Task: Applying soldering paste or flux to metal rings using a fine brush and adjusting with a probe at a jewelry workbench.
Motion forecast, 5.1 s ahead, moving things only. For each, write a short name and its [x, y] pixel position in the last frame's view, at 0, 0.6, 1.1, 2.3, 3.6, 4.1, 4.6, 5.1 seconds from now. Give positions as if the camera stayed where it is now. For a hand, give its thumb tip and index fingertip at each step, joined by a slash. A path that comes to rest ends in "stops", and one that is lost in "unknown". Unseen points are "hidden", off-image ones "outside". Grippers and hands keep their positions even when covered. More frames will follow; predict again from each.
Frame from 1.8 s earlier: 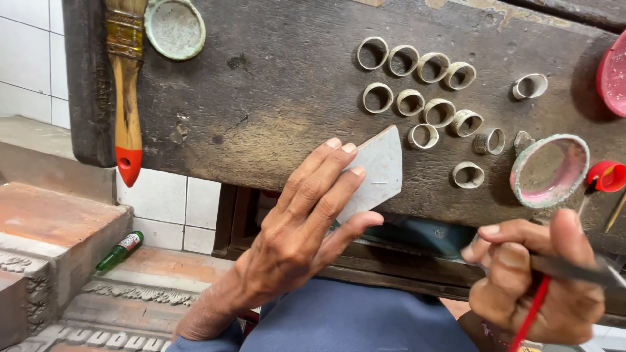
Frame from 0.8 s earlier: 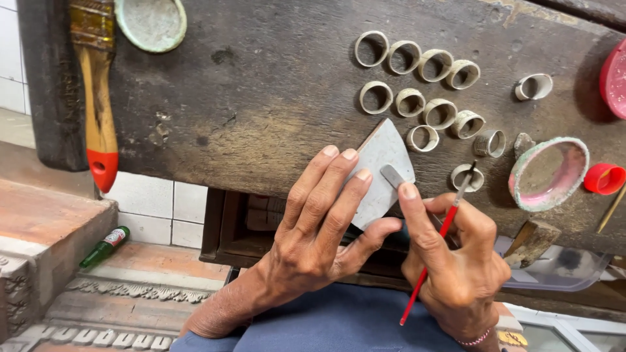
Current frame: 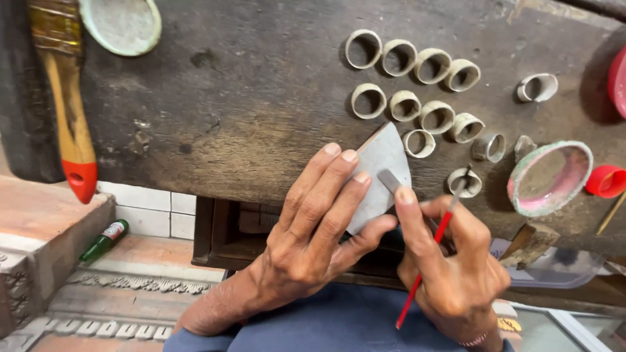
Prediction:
fine red-handled brush: [434, 246] [457, 259] [437, 262] [447, 255] [462, 252] [453, 256] [436, 262] [434, 264]
steel tweezers: [409, 201] [423, 213] [407, 218] [415, 212] [431, 207] [422, 211] [408, 217] [409, 215]
right hand: [430, 218]/[403, 198] [445, 221]/[422, 210] [424, 225]/[405, 215] [438, 220]/[417, 209] [453, 218]/[435, 203] [441, 219]/[422, 209] [431, 221]/[407, 211] [419, 213]/[405, 205]

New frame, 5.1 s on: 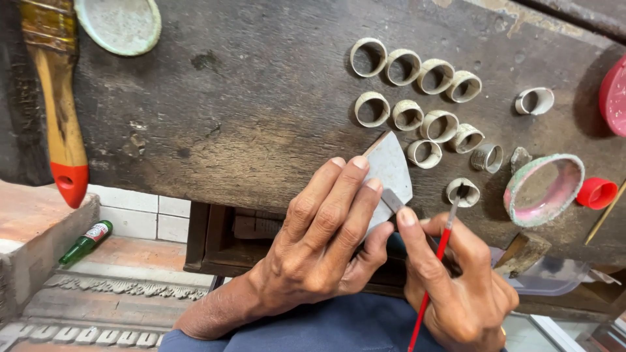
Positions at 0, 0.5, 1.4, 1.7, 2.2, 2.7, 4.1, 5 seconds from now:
fine red-handled brush: [434, 270] [433, 260] [463, 257] [465, 255] [459, 258] [437, 258] [434, 255] [452, 255]
steel tweezers: [409, 220] [407, 214] [435, 212] [436, 212] [428, 213] [412, 212] [408, 210] [422, 213]
left hand: [387, 226]/[376, 185] [387, 226]/[376, 185] [390, 225]/[376, 183] [392, 230]/[384, 200] [397, 232]/[378, 190] [395, 227]/[375, 186] stops
right hand: [419, 219]/[406, 210] [416, 220]/[404, 209] [452, 217]/[439, 209] [446, 221]/[440, 210] [443, 222]/[431, 213] [433, 223]/[409, 211] [427, 222]/[406, 209] [438, 227]/[425, 212]

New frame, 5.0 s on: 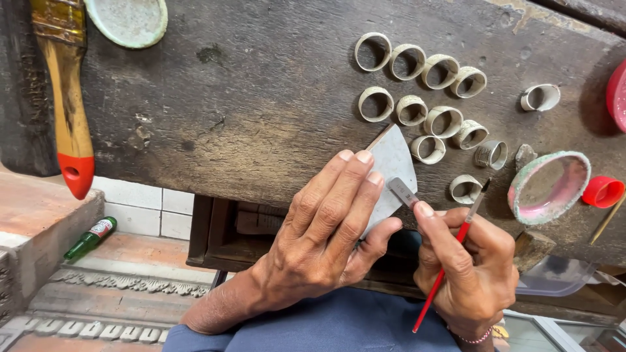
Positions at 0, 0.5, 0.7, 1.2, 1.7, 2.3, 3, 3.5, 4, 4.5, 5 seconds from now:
fine red-handled brush: [452, 253] [440, 267] [440, 256] [480, 256] [449, 262] [438, 268] [436, 265] [436, 260] [435, 256] [483, 259] [448, 261]
steel tweezers: [423, 211] [416, 217] [414, 209] [451, 213] [417, 218] [411, 224] [409, 219] [410, 217] [409, 211] [453, 214] [418, 216]
left hand: [397, 224]/[379, 179] [396, 225]/[377, 181] [395, 227]/[379, 186] [397, 227]/[388, 197] [395, 230]/[374, 190] [395, 228]/[373, 186] [392, 226]/[371, 185] [395, 223]/[373, 182] stops
right hand: [439, 225]/[425, 211] [439, 224]/[415, 212] [436, 220]/[415, 208] [468, 220]/[457, 214] [439, 228]/[420, 218] [424, 230]/[409, 220] [427, 224]/[406, 214] [429, 222]/[407, 210] [433, 222]/[407, 211] [476, 224]/[461, 212] [444, 225]/[420, 218]

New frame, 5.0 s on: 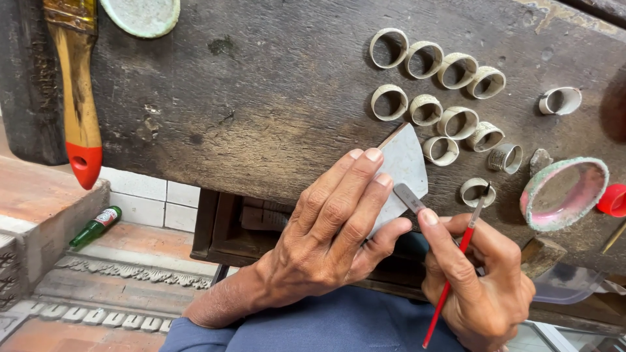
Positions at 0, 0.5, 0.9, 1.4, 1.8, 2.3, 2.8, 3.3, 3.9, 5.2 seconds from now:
white ceramic tile piece: [398, 172] [397, 173] [397, 174] [402, 175] [393, 177] [388, 177] [388, 174] [393, 174] [411, 174] [411, 174]
fine red-handled brush: [457, 264] [450, 264] [451, 258] [557, 277] [561, 280] [523, 276] [473, 251] [485, 266] outside outside
steel tweezers: [427, 217] [424, 216] [426, 211] [547, 287] [559, 298] [523, 290] [488, 271] [501, 289] outside outside
tiny silver wire piece: [399, 193] [399, 193] [399, 193] [399, 193] [399, 193] [399, 193] [384, 192] hidden hidden hidden
left hand: [408, 225]/[387, 183] [405, 224]/[386, 183] [407, 225]/[388, 182] [391, 221]/[396, 170] [376, 213]/[386, 162] [362, 212]/[373, 160] [360, 212]/[373, 157] [369, 211]/[379, 157] [489, 247]/[498, 224] [477, 224]/[494, 213]
right hand: [454, 227]/[429, 219] [448, 224]/[424, 215] [446, 226]/[429, 212] [526, 286]/[530, 260] [517, 276]/[537, 269] [495, 264]/[490, 250] [438, 239]/[440, 223] [457, 255]/[455, 240] outside outside

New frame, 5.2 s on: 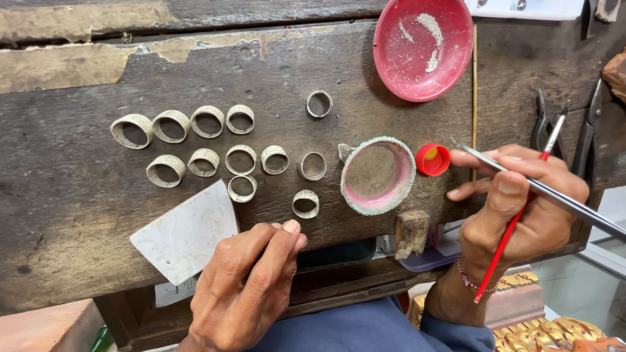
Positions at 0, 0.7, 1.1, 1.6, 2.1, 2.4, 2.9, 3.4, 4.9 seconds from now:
fine red-handled brush: [521, 203] [497, 205] [494, 204] [496, 205] [497, 205] [499, 205] [500, 205] [504, 207] [494, 267]
steel tweezers: [551, 195] [524, 211] [523, 210] [524, 212] [524, 210] [526, 210] [527, 210] [529, 207] [514, 265]
left hand: [291, 240]/[290, 229] [291, 239]/[291, 225] [292, 234]/[290, 222] [294, 233]/[291, 219] [292, 233]/[291, 219] [292, 233]/[291, 218] [292, 232]/[289, 218] [293, 231]/[290, 216] [358, 295]/[369, 258]
right hand: [515, 171]/[515, 162] [481, 185]/[480, 173] [477, 184]/[478, 173] [479, 187]/[479, 175] [481, 186]/[479, 174] [483, 187]/[479, 174] [485, 186]/[484, 175] [490, 186]/[493, 175] [484, 260]/[481, 237]

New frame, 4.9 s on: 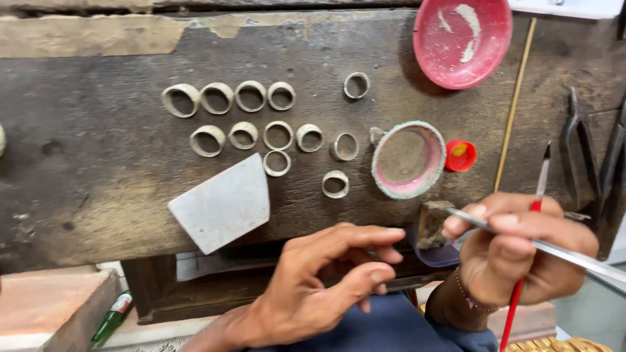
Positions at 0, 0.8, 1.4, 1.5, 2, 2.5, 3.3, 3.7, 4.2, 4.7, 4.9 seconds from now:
fine red-handled brush: [525, 249] [475, 257] [476, 256] [477, 255] [471, 255] [480, 253] [482, 264] [459, 261] [447, 262] stops
steel tweezers: [546, 247] [489, 262] [491, 261] [491, 260] [490, 263] [490, 255] [488, 275] [468, 280] [459, 283] stops
patterned silver ring: [335, 184] [335, 184] [335, 184] [335, 184] [335, 184] [335, 184] [356, 209] stops
left hand: [386, 270]/[398, 236] [382, 275]/[397, 214] [377, 270]/[389, 208] [375, 268]/[389, 208] [379, 274]/[394, 212] [350, 241]/[356, 214] [352, 234]/[349, 222] [352, 233]/[356, 224] stops
right hand: [516, 241]/[511, 222] [457, 250]/[450, 237] [458, 250]/[450, 236] [459, 249]/[452, 235] [451, 249]/[443, 235] [464, 246]/[461, 235] [461, 264]/[453, 248] [433, 262]/[425, 250] [422, 264]/[416, 248] stops

